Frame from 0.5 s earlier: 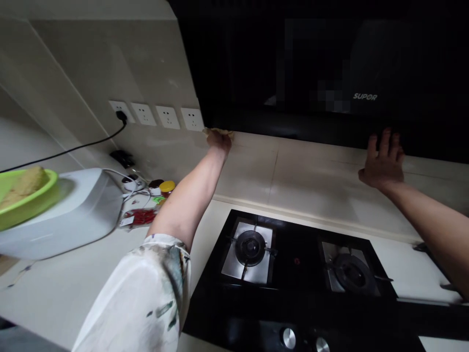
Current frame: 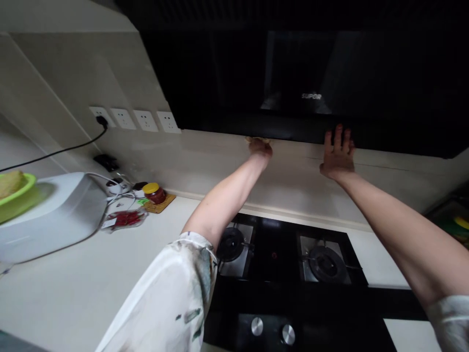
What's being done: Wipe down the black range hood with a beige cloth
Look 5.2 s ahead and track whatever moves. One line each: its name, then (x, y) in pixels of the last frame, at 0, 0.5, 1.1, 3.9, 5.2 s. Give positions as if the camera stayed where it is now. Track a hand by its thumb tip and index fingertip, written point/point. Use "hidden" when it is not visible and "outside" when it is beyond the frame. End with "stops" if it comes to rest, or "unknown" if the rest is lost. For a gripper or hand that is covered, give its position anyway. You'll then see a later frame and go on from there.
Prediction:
beige cloth: (258, 142) (290, 156) (346, 180) hidden hidden
left hand: (258, 138)/(258, 129) (337, 151)/(339, 140) (347, 175)/(346, 164) (277, 133)/(278, 118) (278, 135)/(281, 119)
right hand: (322, 163)/(327, 133) (340, 167)/(337, 139) (362, 190)/(354, 170) unknown

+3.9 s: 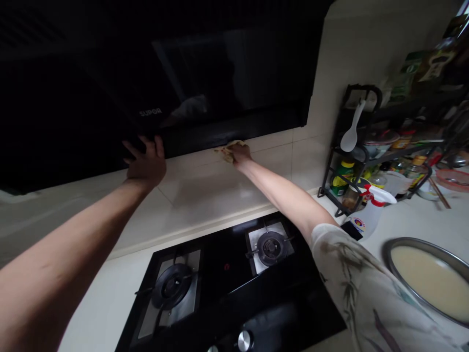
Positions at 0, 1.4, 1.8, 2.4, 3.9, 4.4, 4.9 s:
beige cloth: hidden hidden (253, 146) (244, 150) (280, 140) (260, 145) (232, 178)
left hand: (158, 154)/(157, 137) (160, 155)/(159, 137) (161, 154)/(160, 136) (161, 155)/(159, 137) (161, 157)/(159, 138) (180, 156)/(164, 135) (162, 158)/(159, 139)

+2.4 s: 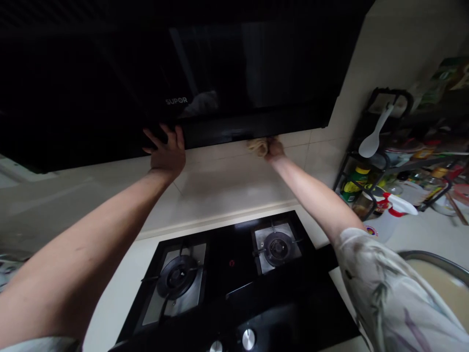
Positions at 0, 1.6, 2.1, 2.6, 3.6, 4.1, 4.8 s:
beige cloth: (259, 147) (296, 139) (276, 143) (245, 175) (252, 238) (258, 258) (247, 260)
white spray bottle with red trigger: (382, 225) (382, 225) (382, 225) (382, 225) (406, 231) (413, 228) (424, 224)
left hand: (180, 145)/(179, 126) (180, 146)/(179, 128) (197, 148)/(183, 125) (180, 148)/(178, 129) (242, 237)/(245, 235) (247, 256)/(250, 253) (237, 258)/(240, 253)
right hand: (262, 139)/(264, 136) (300, 129)/(303, 125) (269, 133)/(270, 134) (248, 180)/(251, 174) (381, 205)/(402, 203) unknown

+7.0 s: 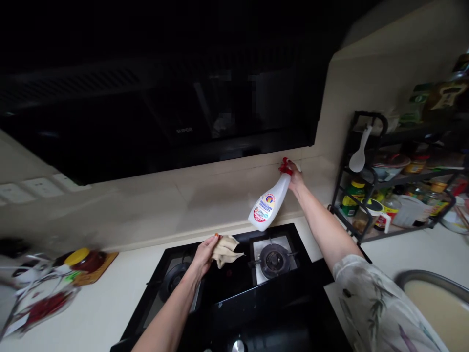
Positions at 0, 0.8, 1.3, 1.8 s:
beige cloth: (226, 250) (176, 272) (143, 286) (133, 297)
white spray bottle with red trigger: (270, 200) (180, 219) (126, 226) (138, 207)
left hand: (224, 234)/(222, 237) (166, 261)/(167, 259) (131, 277)/(133, 274) (120, 291)/(119, 287)
right hand: (286, 158)/(285, 160) (197, 169)/(200, 170) (162, 177)/(163, 176) (124, 200)/(123, 195)

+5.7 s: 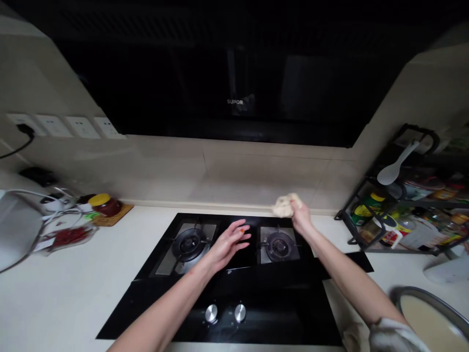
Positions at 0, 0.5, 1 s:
beige cloth: (284, 205) (271, 163) (168, 167)
left hand: (246, 232)/(245, 222) (126, 282)/(134, 271) (85, 307)/(97, 300)
right hand: (292, 195)/(291, 197) (254, 160)/(264, 156) (172, 180)/(169, 179)

